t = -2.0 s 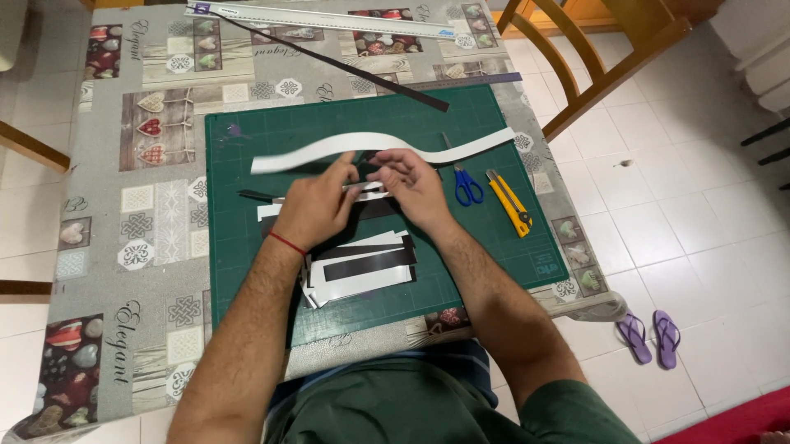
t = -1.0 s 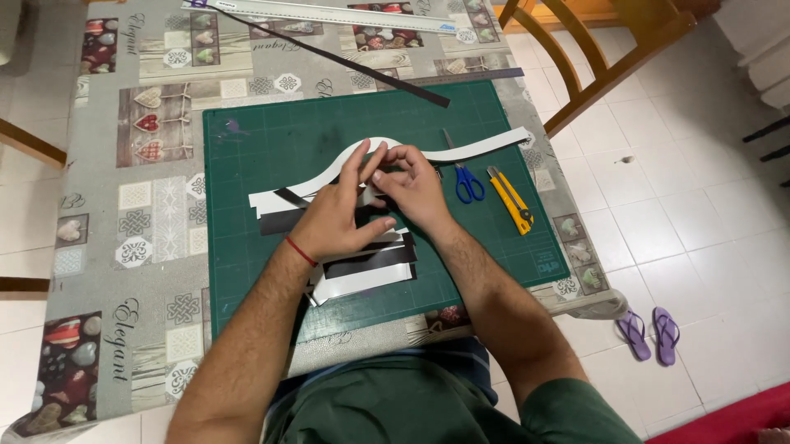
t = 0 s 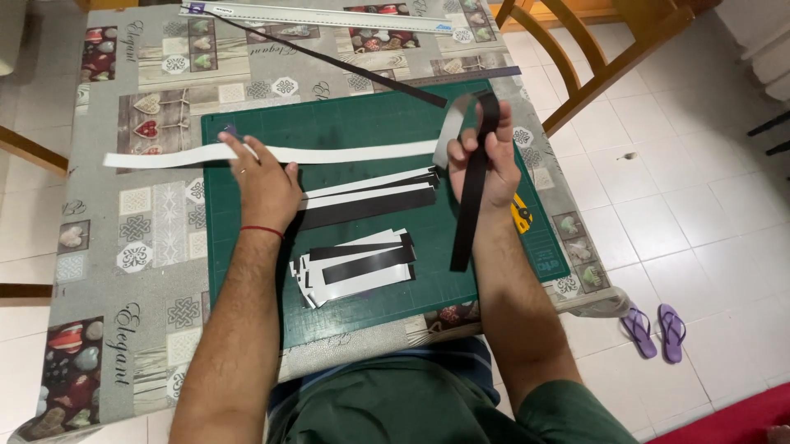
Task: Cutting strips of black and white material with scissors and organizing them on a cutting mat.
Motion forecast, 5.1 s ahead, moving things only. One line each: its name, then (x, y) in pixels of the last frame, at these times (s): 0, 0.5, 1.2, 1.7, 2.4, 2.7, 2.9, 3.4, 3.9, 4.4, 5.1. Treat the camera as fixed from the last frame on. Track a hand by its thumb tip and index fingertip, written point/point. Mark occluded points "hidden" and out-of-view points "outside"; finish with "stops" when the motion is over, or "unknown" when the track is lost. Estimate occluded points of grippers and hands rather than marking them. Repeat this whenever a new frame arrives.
black and white strip: (469, 104) (367, 167) (299, 145) (332, 149) (403, 186) (392, 185) (388, 177) (384, 176) (379, 178) (367, 182) (319, 153)
black and white strip: (274, 154) (251, 168) stops
left hand: (295, 168)/(250, 139) (310, 161)/(382, 168) (149, 133)/(158, 123) (114, 159)/(128, 155) (352, 169)/(363, 148) (357, 169)/(357, 146) (365, 174)/(369, 158) (364, 177)/(363, 159) (367, 175)/(369, 165) (334, 166)/(333, 166) (212, 131)/(205, 128)
right hand: (488, 138)/(500, 106) (385, 190)/(375, 157) (440, 151)/(443, 146) (536, 107)/(533, 116) (385, 188)/(384, 175) (365, 190)/(369, 170) (375, 178)/(381, 164) (373, 180)/(377, 168) (373, 180)/(377, 174) (375, 189)/(372, 181) (396, 178)/(392, 172)

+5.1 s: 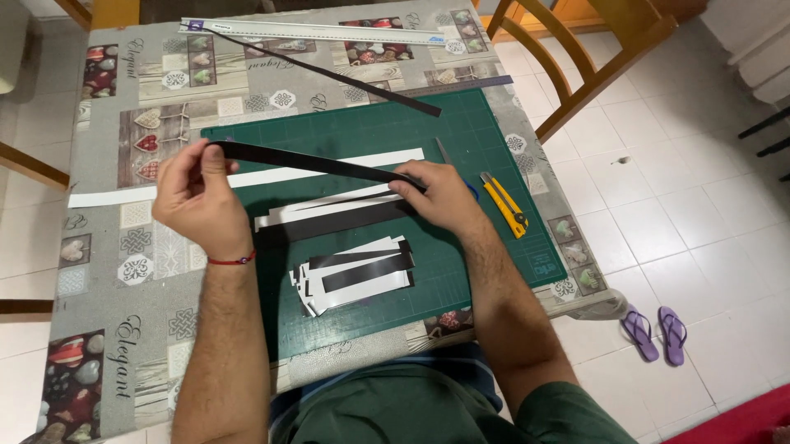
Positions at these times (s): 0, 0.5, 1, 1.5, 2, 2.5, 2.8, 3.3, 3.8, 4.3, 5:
right hand: (391, 185)/(388, 180) (409, 167)/(408, 163) (418, 160)/(420, 152) (424, 157)/(428, 149) stops

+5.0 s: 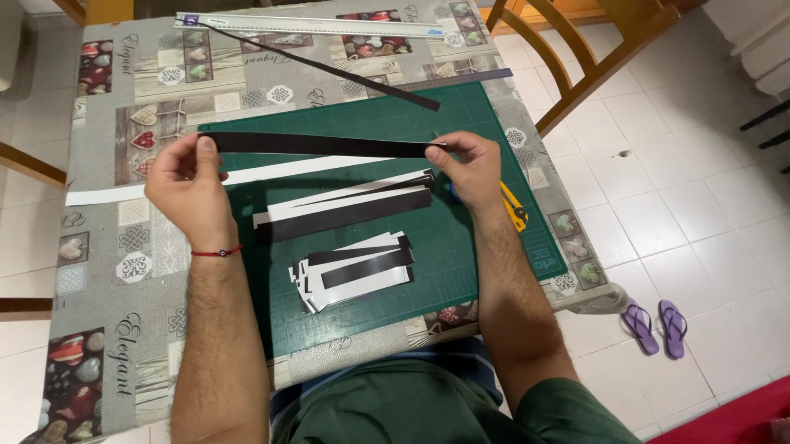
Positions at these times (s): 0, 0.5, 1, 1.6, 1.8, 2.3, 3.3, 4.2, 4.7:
black and white strip: (316, 144) (332, 177) (353, 190) (334, 181) (334, 180) (333, 181) (327, 174) (331, 177) (316, 170)
blue-handled scissors: (452, 186) (452, 186) (452, 186) (452, 186) (452, 186) (452, 186) (448, 172) (450, 174) (386, 172)
left hand: (206, 139)/(198, 135) (369, 197)/(367, 179) (359, 194)/(353, 196) (338, 181)/(334, 185) (337, 180)/(334, 183) (337, 180)/(335, 184) (332, 175)/(326, 177) (334, 179)/(332, 180) (319, 171)/(314, 173)
right hand: (424, 149)/(431, 142) (372, 195)/(373, 186) (376, 196)/(376, 188) (412, 157)/(410, 155) (447, 135)/(444, 129) (460, 137)/(461, 130) (450, 195)/(459, 183) (455, 191)/(470, 184) (397, 198)/(403, 166)

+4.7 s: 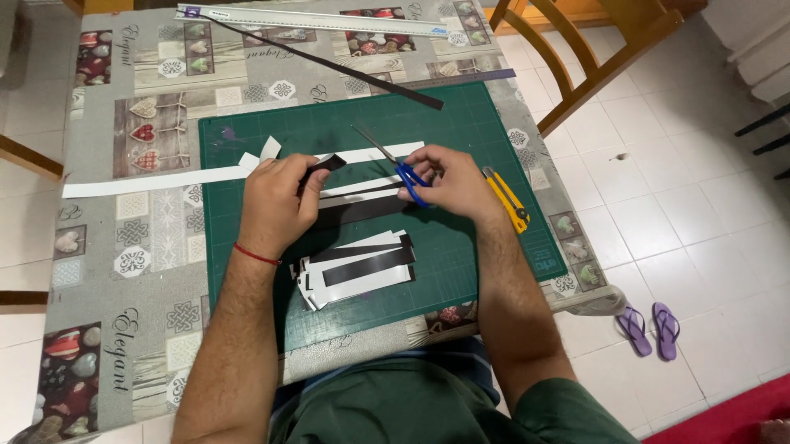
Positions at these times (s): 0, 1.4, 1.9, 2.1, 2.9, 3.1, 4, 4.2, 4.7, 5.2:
black and white strip: (321, 166) (306, 156) (332, 167) (335, 169) (352, 184) (354, 184) (365, 189) (367, 191) (372, 186) (363, 176)
blue-handled scissors: (404, 170) (373, 200) (374, 195) (372, 194) (406, 149) (433, 160) (422, 159) stops
left hand: (324, 168)/(319, 169) (294, 156)/(310, 175) (323, 165)/(332, 184) (326, 167)/(336, 184) (347, 178)/(349, 192) (350, 179)/(350, 191) (358, 187)/(354, 196) (359, 190)/(354, 197) (358, 196)/(349, 194) (313, 180)/(299, 195)
right hand: (401, 196)/(407, 164) (409, 232)/(378, 206) (408, 222)/(372, 207) (406, 219)/(375, 206) (417, 170)/(420, 150) (444, 175)/(446, 165) (388, 177)/(379, 173) (368, 213)/(369, 197) (395, 179)/(392, 173) (433, 158)/(431, 154)

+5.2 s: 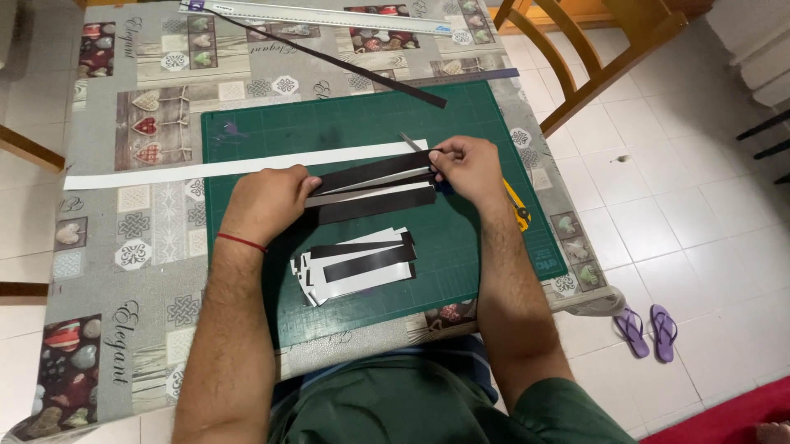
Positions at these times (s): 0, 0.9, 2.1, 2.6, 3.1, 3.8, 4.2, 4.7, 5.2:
black and white strip: (364, 173) (358, 206) (360, 210) (356, 211) (366, 211) stops
black and white strip: (248, 165) (248, 165) (248, 165) (248, 165) (250, 164) (248, 181) (352, 175) (381, 172) (465, 141)
blue-handled scissors: (417, 147) (417, 147) (417, 147) (417, 147) (437, 160) (455, 152) (462, 159) stops
left hand: (314, 175)/(300, 190) (297, 225)/(279, 207) (295, 241)/(284, 209) (295, 240)/(288, 211) (291, 175)/(284, 156) (278, 165)/(277, 153) (345, 176)/(359, 165) (360, 192)/(361, 169) (307, 186)/(303, 177)
right hand: (435, 155)/(433, 152) (419, 204)/(423, 179) (423, 206)/(421, 188) (421, 209)/(418, 191) (442, 174)/(442, 162) (448, 163)/(462, 149) (390, 164)/(371, 157) (459, 126)/(458, 119) (544, 118)/(558, 99)

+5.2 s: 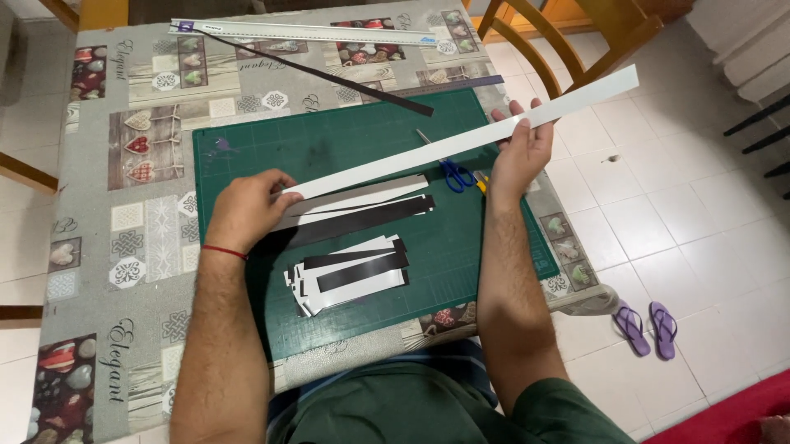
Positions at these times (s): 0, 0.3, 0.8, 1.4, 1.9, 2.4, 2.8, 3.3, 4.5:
black and white strip: (447, 147) (442, 149) (411, 179) (364, 182) (369, 174) (380, 177) (396, 160) (397, 160) (407, 161)
left hand: (297, 197)/(293, 188) (262, 191)/(268, 181) (225, 159)/(220, 153) (317, 172)/(311, 143) (316, 174)/(331, 154) (347, 189)/(362, 179) (348, 181)/(349, 175) (351, 184)/(353, 182) (354, 185)/(354, 185)
right hand: (526, 121)/(539, 102) (524, 120)/(535, 99) (533, 118)/(506, 133) (377, 179)/(385, 192) (383, 172)/(392, 189) (369, 187)/(367, 166) (367, 187)/(366, 181) (366, 186)/(367, 183) (367, 189)/(370, 192)

